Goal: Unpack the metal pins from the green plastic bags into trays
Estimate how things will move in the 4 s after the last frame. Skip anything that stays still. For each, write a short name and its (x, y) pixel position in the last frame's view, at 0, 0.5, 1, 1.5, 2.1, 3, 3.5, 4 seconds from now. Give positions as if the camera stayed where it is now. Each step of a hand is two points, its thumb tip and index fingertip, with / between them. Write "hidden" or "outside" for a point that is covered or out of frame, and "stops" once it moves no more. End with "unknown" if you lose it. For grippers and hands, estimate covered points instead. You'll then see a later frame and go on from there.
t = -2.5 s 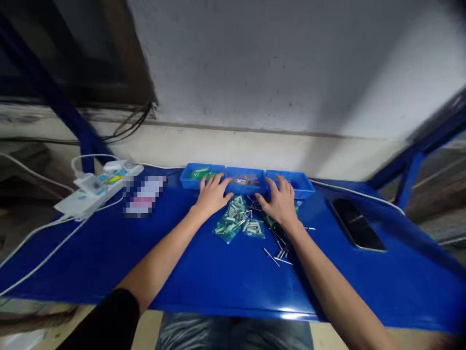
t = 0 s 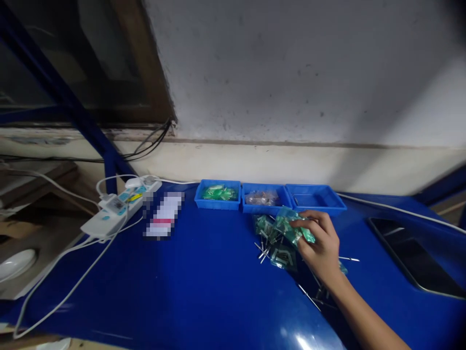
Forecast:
green plastic bag of pins: (294, 227) (285, 230) (268, 214) (234, 189) (229, 188) stops
right hand: (302, 231)/(291, 226) (300, 238)/(288, 232) (287, 237)/(274, 231) (306, 216)/(297, 212) (281, 227)/(280, 211) (281, 229)/(273, 230) (278, 231)/(277, 230) (285, 232)/(282, 231)

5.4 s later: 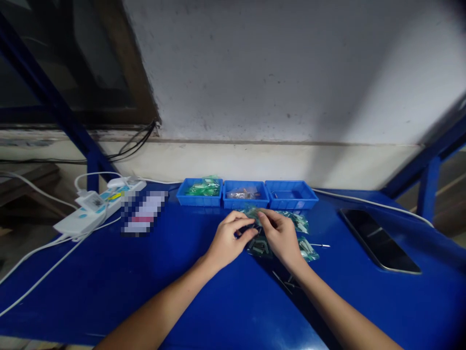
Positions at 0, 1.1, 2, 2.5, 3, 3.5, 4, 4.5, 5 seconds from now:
green plastic bag of pins: (252, 215) (211, 187) hidden hidden hidden hidden hidden hidden hidden
green plastic bag of pins: hidden hidden (250, 217) (250, 217) (250, 216) (249, 215) (243, 218) (249, 209) (240, 224)
left hand: (252, 227)/(256, 223) (218, 196)/(219, 191) (244, 219)/(245, 217) (239, 216)/(246, 211) (235, 214)/(242, 218) (242, 222)/(247, 220) (233, 207)/(242, 216) (242, 225)/(255, 215) (236, 213)/(239, 205)
right hand: (258, 214)/(252, 215) (257, 218)/(252, 218) (256, 215)/(255, 214) (261, 217)/(259, 223) (258, 218)/(256, 216) (255, 217)/(249, 225) (257, 224)/(243, 212) (259, 214)/(250, 219) (256, 228)/(241, 217)

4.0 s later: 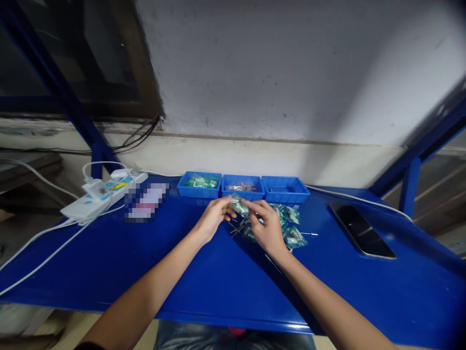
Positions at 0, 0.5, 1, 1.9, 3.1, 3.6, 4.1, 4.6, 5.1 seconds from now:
green plastic bag of pins: (240, 206) (246, 198) (237, 211) (237, 204) hidden hidden hidden hidden hidden
left hand: (230, 196)/(239, 204) (238, 212)/(250, 203) (233, 201)/(236, 195) (228, 192)/(237, 204) (231, 217)/(231, 219) (238, 208)/(239, 204) (236, 207)/(238, 211) (237, 209)/(237, 209) (239, 211)/(239, 210)
right hand: (252, 211)/(240, 200) (254, 202)/(246, 207) (251, 214)/(238, 203) (250, 212)/(244, 210) (249, 209)/(247, 211) (244, 218)/(242, 217) (246, 213)/(245, 210) (247, 212)/(246, 216) (249, 211)/(248, 216)

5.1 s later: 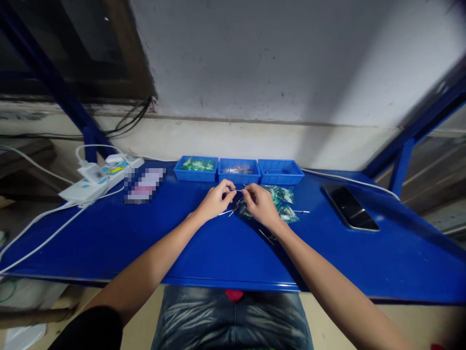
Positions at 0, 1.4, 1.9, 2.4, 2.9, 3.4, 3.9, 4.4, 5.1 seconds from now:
left hand: (234, 191)/(234, 191) (218, 181)/(215, 168) (221, 186)/(221, 172) (220, 186)/(221, 173) (219, 180)/(221, 172) (221, 178)/(227, 174) (221, 184)/(227, 181) (225, 188)/(227, 181) (244, 210)/(245, 203)

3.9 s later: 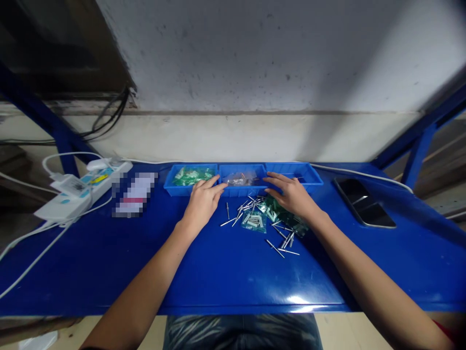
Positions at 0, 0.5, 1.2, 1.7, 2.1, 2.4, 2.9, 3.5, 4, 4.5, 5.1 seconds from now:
green plastic bag of pins: (254, 222) (254, 222) (257, 225) (249, 213) (251, 197) (246, 197) (249, 200) (191, 169) (191, 179) (196, 180) hidden
left hand: (221, 190)/(228, 185) (227, 195)/(228, 186) (249, 220)/(250, 210) (246, 217)/(245, 209) (237, 194)/(243, 204) (243, 203)/(243, 203) (247, 209)/(247, 207) (188, 172)/(183, 162) (188, 182)/(191, 176) (193, 186)/(194, 189) (250, 217)/(257, 212)
right hand: (268, 190)/(262, 179) (281, 185)/(274, 175) (272, 217)/(262, 201) (255, 215)/(254, 215) (262, 201)/(262, 203) (261, 207)/(251, 203) (258, 204)/(254, 204) (252, 214)/(244, 208) (256, 205)/(250, 204) (258, 210)/(253, 207) (266, 212)/(263, 213)

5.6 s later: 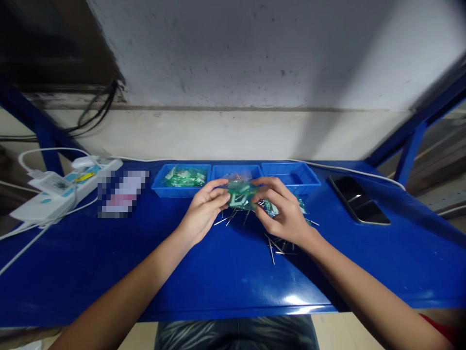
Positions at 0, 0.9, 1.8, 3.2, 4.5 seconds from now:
green plastic bag of pins: (241, 193) (243, 196) (247, 192) (229, 187) hidden
left hand: (231, 195)/(230, 183) (235, 198)/(231, 199) (232, 205)/(246, 200) (223, 188)/(224, 191) (216, 180)/(215, 172)
right hand: (259, 207)/(253, 205) (255, 190)/(256, 194) (254, 192)/(251, 207) (250, 212)/(236, 191) (266, 187)/(261, 189)

